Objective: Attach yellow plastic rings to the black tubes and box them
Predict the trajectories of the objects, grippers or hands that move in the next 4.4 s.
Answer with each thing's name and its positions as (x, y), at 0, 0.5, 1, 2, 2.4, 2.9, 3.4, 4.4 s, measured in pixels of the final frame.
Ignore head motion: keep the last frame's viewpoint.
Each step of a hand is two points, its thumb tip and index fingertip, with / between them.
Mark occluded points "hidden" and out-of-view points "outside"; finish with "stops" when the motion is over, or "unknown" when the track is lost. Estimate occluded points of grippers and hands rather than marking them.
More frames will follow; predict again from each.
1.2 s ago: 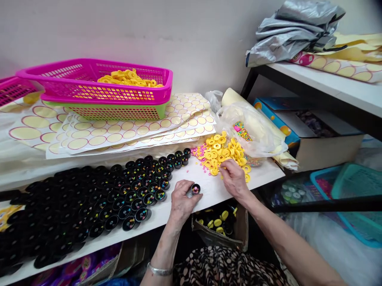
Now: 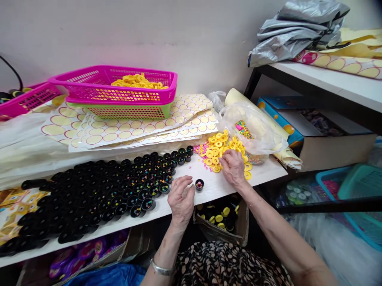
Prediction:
black tube with beads: (199, 185) (199, 185) (200, 186) (201, 186) (201, 186) (203, 184) (203, 188) (226, 217)
yellow plastic ring: hidden (208, 199) (202, 184) (201, 186) (202, 183) (204, 183) (203, 184) (228, 214)
left hand: (194, 186)/(194, 183) (207, 199)/(206, 201) (193, 183)/(193, 183) (201, 179)/(201, 182) (201, 178)/(201, 181) (207, 177)/(202, 183) (198, 186)/(198, 180) (240, 226)/(234, 212)
right hand: (221, 159)/(222, 163) (211, 203)/(208, 198) (200, 189)/(200, 185) (202, 178)/(200, 183) (202, 178)/(201, 183) (200, 186)/(202, 183) (200, 187)/(203, 185) (229, 226)/(220, 204)

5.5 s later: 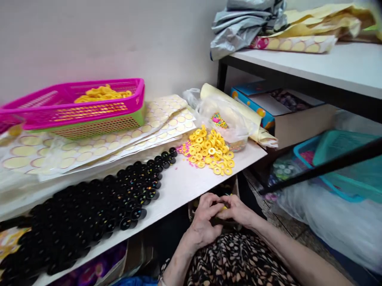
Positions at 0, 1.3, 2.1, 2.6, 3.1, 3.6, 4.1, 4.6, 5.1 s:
black tube with beads: hidden hidden hidden hidden (188, 182) (184, 184) (180, 187) stops
left hand: (221, 220)/(226, 207) (195, 179)/(197, 185) (172, 161)/(170, 157) (174, 158)/(172, 155) (191, 184)/(188, 177) (189, 185)/(190, 180) (185, 190)/(179, 180) (180, 202)/(181, 198) (165, 198)/(169, 189)
right hand: (218, 216)/(215, 208) (198, 180)/(196, 185) (202, 177)/(203, 181) (204, 177)/(201, 180) (192, 176)/(190, 179) (190, 180)/(186, 183) (204, 173)/(201, 173) (195, 176)/(191, 176) (186, 170)/(184, 173)

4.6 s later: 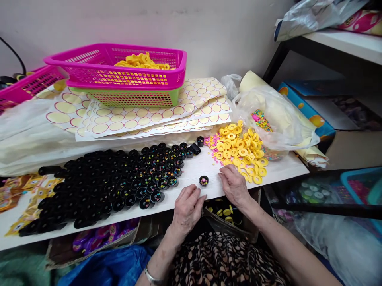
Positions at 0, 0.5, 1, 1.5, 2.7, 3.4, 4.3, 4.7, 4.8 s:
black tube with beads: hidden hidden hidden (205, 153) (191, 191) stops
left hand: (201, 195)/(203, 192) (187, 187)/(192, 180) (200, 152)/(202, 153) (206, 156)/(208, 150) (195, 193)/(191, 184) stops
right hand: (223, 173)/(217, 172) (211, 163)/(208, 166) (216, 154)/(216, 156) (223, 153)/(222, 153) (199, 157)/(196, 160) (191, 167)/(188, 172) (192, 184)/(194, 187) (207, 159)/(206, 163) (213, 153)/(210, 157)

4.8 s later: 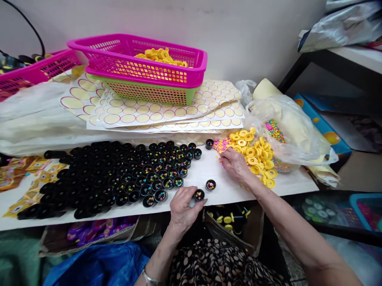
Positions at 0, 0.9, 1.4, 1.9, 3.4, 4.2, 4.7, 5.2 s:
black tube with beads: (199, 195) (205, 226) (221, 212) (224, 211) (257, 153) (260, 141) (240, 140) (206, 162)
left hand: (204, 199)/(199, 189) (208, 228)/(212, 219) (227, 217)/(228, 205) (236, 216)/(233, 205) (272, 160)/(268, 149) (271, 145)/(273, 136) (256, 149)/(255, 139) (210, 169)/(212, 164)
right hand: (223, 157)/(220, 161) (210, 222)/(207, 225) (236, 202)/(233, 204) (246, 187)/(241, 190) (271, 132)/(269, 129) (279, 141)/(267, 139) (282, 158)/(278, 160) (250, 176)/(245, 176)

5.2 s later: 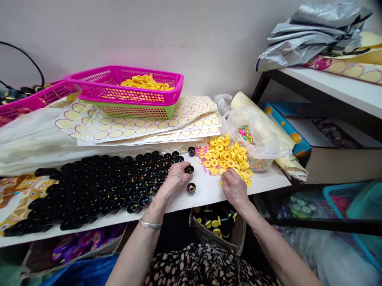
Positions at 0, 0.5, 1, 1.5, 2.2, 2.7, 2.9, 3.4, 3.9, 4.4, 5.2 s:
black tube with beads: (191, 188) (191, 188) (195, 186) (197, 187) (195, 183) (195, 183) (195, 183) (195, 183) (202, 184) stops
yellow plastic ring: hidden (230, 185) (232, 180) (230, 181) (230, 181) (230, 181) (230, 181) (230, 181) (231, 183) (203, 184) (203, 183)
left hand: (190, 175)/(192, 170) (185, 175)/(190, 172) (198, 191)/(194, 183) (196, 195)/(194, 181) (187, 188)/(188, 183) (191, 194)/(192, 182) (192, 193)/(192, 182) (199, 191)/(194, 180) (206, 191)/(203, 183) (189, 187)/(190, 183) (202, 178)/(200, 181)
right hand: (225, 178)/(221, 179) (229, 187)/(229, 186) (233, 184)/(231, 185) (232, 187)/(228, 178) (205, 169)/(201, 169) (202, 177)/(199, 178) (196, 169)/(192, 171) (235, 173)/(232, 172) (228, 185)/(231, 181) (201, 188)/(203, 182) (202, 187)/(203, 183)

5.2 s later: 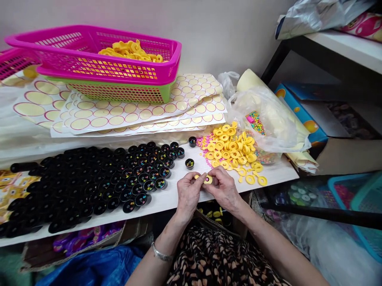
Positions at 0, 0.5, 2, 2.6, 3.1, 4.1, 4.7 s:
black tube with beads: (207, 183) (209, 179) (211, 180) (223, 211) (239, 240) hidden hidden
yellow plastic ring: (207, 180) (207, 179) (210, 178) (222, 204) (238, 233) hidden (215, 213)
left hand: (206, 174)/(203, 177) (207, 174)/(201, 173) (209, 172)/(203, 172) (229, 216)/(226, 198) (245, 250)/(246, 235) outside/(255, 285) (206, 246)/(202, 233)
right hand: (206, 184)/(207, 179) (211, 173)/(207, 178) (205, 181)/(207, 177) (233, 190)/(222, 199) (245, 245)/(229, 219) (227, 230)/(222, 220) (224, 220)/(214, 208)

